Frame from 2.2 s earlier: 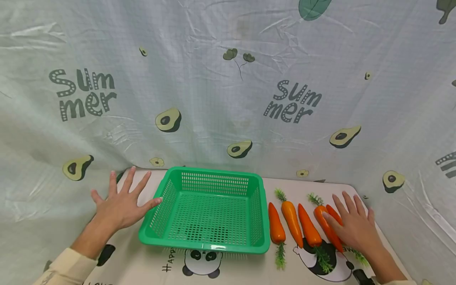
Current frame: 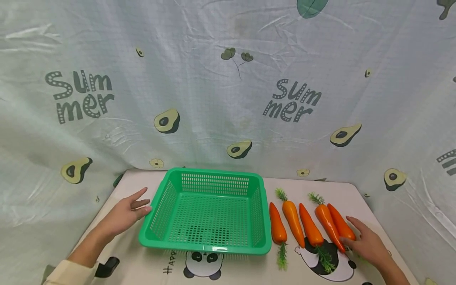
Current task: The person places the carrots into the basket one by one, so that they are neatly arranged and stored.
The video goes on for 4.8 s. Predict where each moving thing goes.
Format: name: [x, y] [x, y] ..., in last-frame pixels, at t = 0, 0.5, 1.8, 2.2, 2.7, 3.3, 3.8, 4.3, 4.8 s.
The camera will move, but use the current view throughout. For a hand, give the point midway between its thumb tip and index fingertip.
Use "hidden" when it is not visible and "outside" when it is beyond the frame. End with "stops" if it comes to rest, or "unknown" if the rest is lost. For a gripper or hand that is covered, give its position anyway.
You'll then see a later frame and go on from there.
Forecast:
orange toy carrot: [341, 223] [341, 223] [343, 220] [341, 216] [331, 209] [325, 207] [320, 205] [314, 204] [307, 202]
left hand: [146, 197] [147, 206] stops
right hand: [340, 228] [340, 231] [346, 228] [344, 224] [337, 217] [331, 216] [327, 214] [321, 214] [315, 213]

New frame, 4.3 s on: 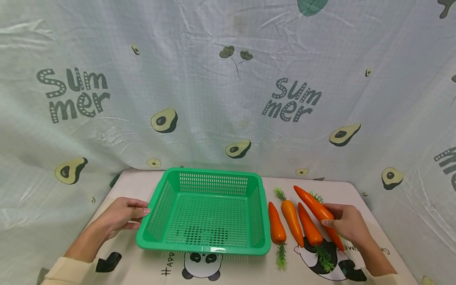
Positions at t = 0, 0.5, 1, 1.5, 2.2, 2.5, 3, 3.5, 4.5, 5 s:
orange toy carrot: [314, 204] [308, 202] [302, 200] [295, 198] [285, 195] [281, 193] [274, 191] [266, 190] [251, 187] [242, 186]
right hand: [319, 213] [314, 212] [307, 210] [301, 206] [291, 203] [288, 201] [281, 198] [274, 196] [259, 191] [251, 190]

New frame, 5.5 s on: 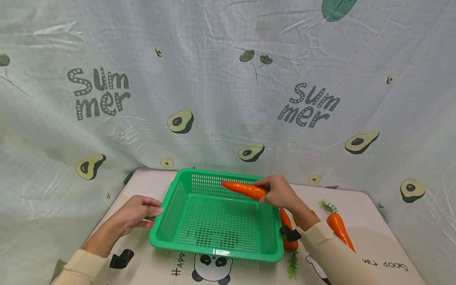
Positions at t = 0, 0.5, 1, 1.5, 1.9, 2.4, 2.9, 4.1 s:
orange toy carrot: [245, 189] [237, 192] [230, 193] [228, 192] [227, 194] [226, 198] stops
right hand: [254, 193] [245, 195] [238, 195] [234, 195] [234, 198] [232, 200] [236, 195] [282, 189]

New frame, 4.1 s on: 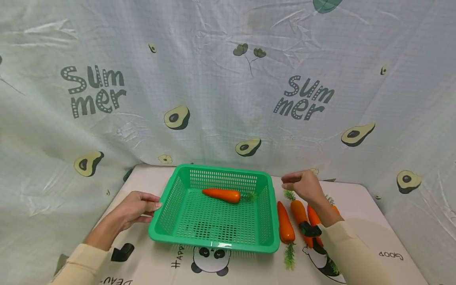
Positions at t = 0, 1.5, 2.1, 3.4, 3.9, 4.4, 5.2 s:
orange toy carrot: [336, 211] [336, 211] [336, 211] [335, 223] [332, 224] [328, 224] [319, 218]
right hand: [279, 182] [327, 210] [335, 216] [333, 218] [330, 215] [325, 212] [316, 206]

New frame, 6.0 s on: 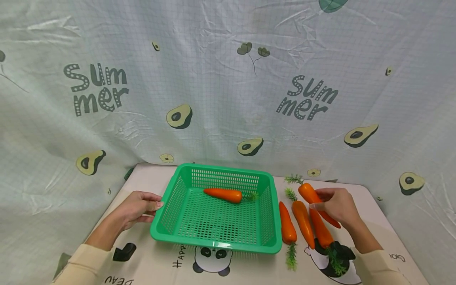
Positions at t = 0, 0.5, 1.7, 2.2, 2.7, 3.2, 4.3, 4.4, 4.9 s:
orange toy carrot: [317, 203] [311, 199] [286, 190] [273, 187] [260, 186] [246, 188] [226, 193] [226, 194] [222, 196]
right hand: [309, 199] [304, 196] [279, 189] [267, 186] [254, 187] [240, 189] [222, 195] [221, 195] [218, 198]

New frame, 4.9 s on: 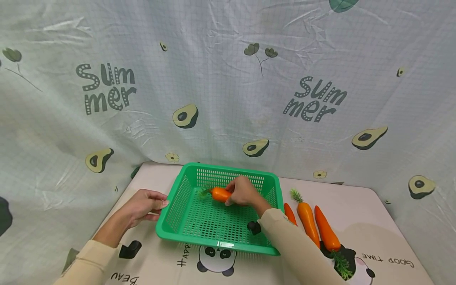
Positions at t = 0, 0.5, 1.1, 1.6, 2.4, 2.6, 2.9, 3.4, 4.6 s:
right hand: [222, 198] [222, 200] [223, 198] [236, 186] [267, 185] [272, 187] [280, 189] [293, 198] [321, 218]

